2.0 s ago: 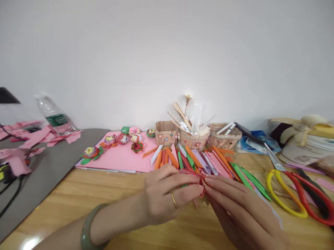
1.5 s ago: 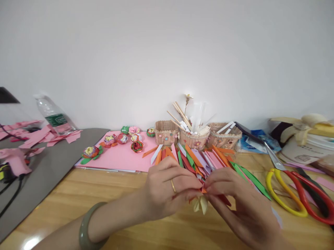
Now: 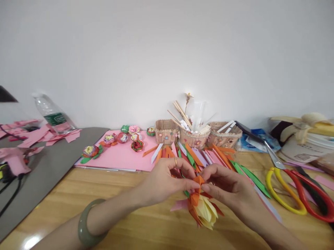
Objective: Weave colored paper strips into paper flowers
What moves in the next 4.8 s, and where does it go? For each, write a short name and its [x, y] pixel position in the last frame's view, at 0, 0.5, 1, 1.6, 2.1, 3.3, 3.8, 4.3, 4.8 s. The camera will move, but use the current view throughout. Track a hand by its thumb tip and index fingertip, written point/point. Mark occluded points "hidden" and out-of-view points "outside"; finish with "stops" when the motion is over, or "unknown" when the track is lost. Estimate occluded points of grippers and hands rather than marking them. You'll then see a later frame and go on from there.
orange, yellow and pink paper flower: [201, 205] [199, 203] [199, 196] [199, 197] [198, 176] [198, 175] [204, 190] [203, 189] [202, 184]
left hand: [203, 189]/[195, 182] [197, 184]/[197, 184] [195, 182]/[195, 182] [190, 183]/[196, 181] [194, 170]/[194, 172] [190, 165]/[188, 166] [198, 173]/[193, 174] [201, 183]/[199, 174] [196, 177]/[199, 176]
right hand: [198, 183]/[203, 186] [203, 183]/[204, 192] [199, 180]/[200, 186] [207, 183]/[203, 189] [210, 172]/[208, 173] [212, 168]/[221, 185] [203, 172]/[198, 171] [205, 181]/[202, 174] [206, 177]/[205, 175]

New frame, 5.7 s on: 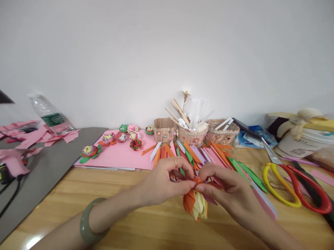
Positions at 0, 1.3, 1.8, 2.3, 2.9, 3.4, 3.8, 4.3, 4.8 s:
orange, yellow and pink paper flower: [196, 199] [195, 186] [194, 185] [191, 174] [190, 172] [197, 186] [199, 183] [199, 180] [198, 192]
left hand: [196, 185]/[192, 182] [190, 177]/[189, 181] [195, 169]/[193, 170] [187, 165]/[189, 170] [183, 159]/[184, 163] [192, 168]/[190, 169] [195, 177]/[203, 168] [192, 175]/[202, 168] [197, 180]/[197, 181]
right hand: [195, 182]/[202, 190] [203, 176]/[199, 180] [204, 173]/[200, 174] [196, 171]/[203, 188] [199, 171]/[209, 189] [201, 168]/[197, 168] [203, 173]/[199, 172] [203, 176]/[202, 176] [201, 182]/[204, 188]

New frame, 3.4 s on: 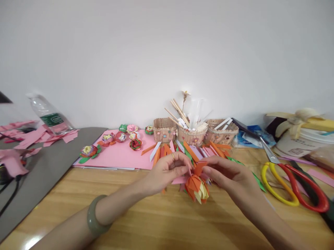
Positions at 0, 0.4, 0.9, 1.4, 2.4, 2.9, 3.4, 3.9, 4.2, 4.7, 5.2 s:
orange, yellow and pink paper flower: [197, 185] [198, 182] [199, 179] [198, 191] [193, 196] [193, 191] [190, 190] [191, 169] [191, 171] [187, 168] [187, 166]
left hand: [192, 167]/[189, 169] [194, 176]/[202, 168] [192, 174]/[201, 168] [196, 179]/[196, 180] [192, 179]/[192, 179] [189, 174]/[190, 175] [191, 169]/[190, 173] [190, 167]/[192, 170] [187, 166]/[190, 170] [180, 157]/[182, 160] [179, 151]/[177, 156]
right hand: [201, 167]/[196, 168] [202, 172]/[198, 171] [202, 175]/[202, 175] [201, 181]/[204, 187] [198, 178]/[200, 187] [199, 175]/[197, 178] [199, 176]/[197, 180] [200, 171]/[199, 177] [195, 171]/[201, 186] [192, 174]/[199, 191] [205, 165]/[210, 178]

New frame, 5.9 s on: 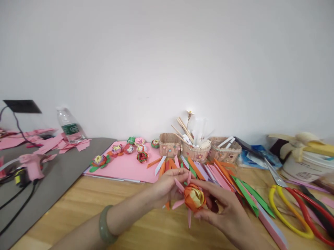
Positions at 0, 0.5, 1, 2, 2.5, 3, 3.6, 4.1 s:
orange, yellow and pink paper flower: [193, 197] [200, 190] [198, 188] [195, 191] [196, 191] [196, 192] [199, 194] [196, 207]
left hand: [191, 173]/[193, 177] [191, 172]/[193, 176] [195, 183]/[195, 177] [192, 186]/[198, 183] [193, 188]/[198, 187] [195, 192]/[199, 192] [198, 192]/[200, 191] [202, 198]/[192, 194]
right hand: [190, 211]/[188, 179] [201, 196]/[199, 181] [210, 196]/[204, 182] [206, 196]/[196, 186] [207, 197]/[197, 187] [205, 198]/[196, 189] [208, 195]/[204, 198] [199, 193]/[200, 201]

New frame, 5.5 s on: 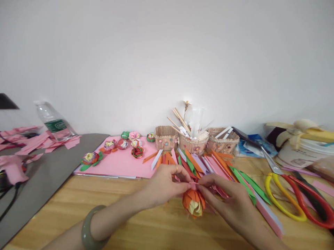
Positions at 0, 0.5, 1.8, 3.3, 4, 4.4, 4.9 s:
orange, yellow and pink paper flower: [194, 200] [193, 199] [193, 176] [201, 198] [200, 185] [194, 203] [192, 208]
left hand: [194, 185]/[192, 185] [188, 185]/[191, 188] [188, 172]/[189, 176] [197, 182]/[193, 179] [192, 182]/[202, 178] [199, 186]/[195, 186] [199, 188]/[192, 187]
right hand: [198, 185]/[196, 190] [197, 187]/[198, 194] [200, 180]/[204, 195] [200, 180]/[199, 186] [206, 180]/[202, 178] [198, 184]/[204, 195] [193, 187]/[194, 192]

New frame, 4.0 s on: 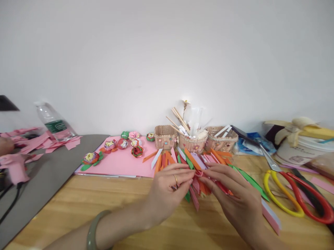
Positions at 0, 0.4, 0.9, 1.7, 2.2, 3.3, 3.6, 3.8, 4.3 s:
orange, yellow and pink paper flower: [199, 183] [193, 200] [191, 205] [190, 196] [195, 190] [188, 176] [187, 178] [185, 178] [183, 180]
left hand: [191, 179]/[201, 175] [198, 184]/[194, 183] [198, 186]/[191, 185] [189, 182]/[188, 184] [204, 208]/[201, 176] [203, 189]/[192, 168] [201, 186]/[195, 169] [195, 177]/[191, 168] [189, 173]/[184, 169]
right hand: [205, 177]/[200, 176] [197, 182]/[203, 192] [192, 184]/[193, 189] [194, 185]/[192, 187] [208, 181]/[203, 183] [192, 178]/[200, 193] [187, 181]/[194, 197] [185, 181]/[193, 198] [186, 185]/[193, 199]

